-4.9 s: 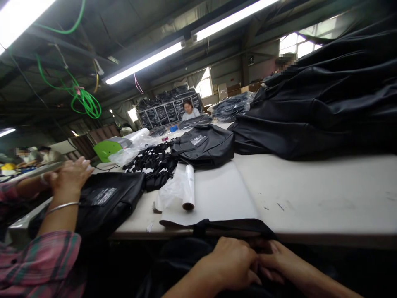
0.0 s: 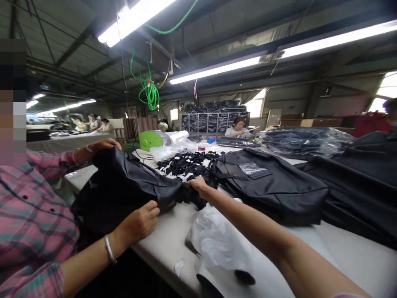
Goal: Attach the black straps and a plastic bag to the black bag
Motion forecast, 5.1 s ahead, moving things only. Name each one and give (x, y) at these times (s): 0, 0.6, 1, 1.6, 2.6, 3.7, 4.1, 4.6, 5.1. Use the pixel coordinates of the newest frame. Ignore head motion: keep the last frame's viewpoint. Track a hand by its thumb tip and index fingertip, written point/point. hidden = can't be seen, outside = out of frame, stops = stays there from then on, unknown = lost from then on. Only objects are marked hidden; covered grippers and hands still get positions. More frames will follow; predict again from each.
bundled black strap with clips: (194, 195) outside outside outside outside outside outside outside outside
left hand: (159, 214)/(155, 211) outside unknown

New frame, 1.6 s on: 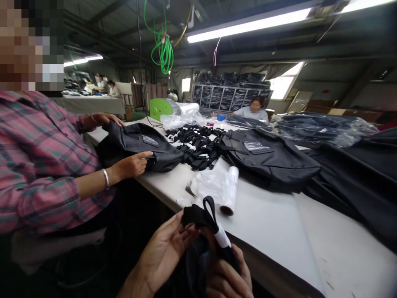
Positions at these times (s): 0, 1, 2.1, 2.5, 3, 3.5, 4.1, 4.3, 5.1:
black leather-look bag: (196, 272) (222, 285) outside (225, 295) (222, 296) (208, 290) (212, 293) (213, 293) outside
bundled black strap with clips: (214, 230) (207, 231) (203, 238) (205, 232) (204, 230) (199, 227) (193, 232) (192, 233) (209, 260)
left hand: (184, 217)/(188, 213) (190, 229)/(187, 231) (193, 225)/(200, 232) (190, 242)/(188, 236) (189, 231)/(184, 224) (187, 231)/(186, 230) (185, 236)/(189, 234) (187, 237)/(190, 235) (185, 234)/(180, 232)
right hand: (228, 242)/(211, 272) (220, 247)/(214, 210) (208, 235)/(205, 251) (216, 227)/(215, 239) (208, 229)/(207, 235) (200, 226)/(198, 228) (194, 231)/(192, 233) (195, 232)/(192, 236) outside

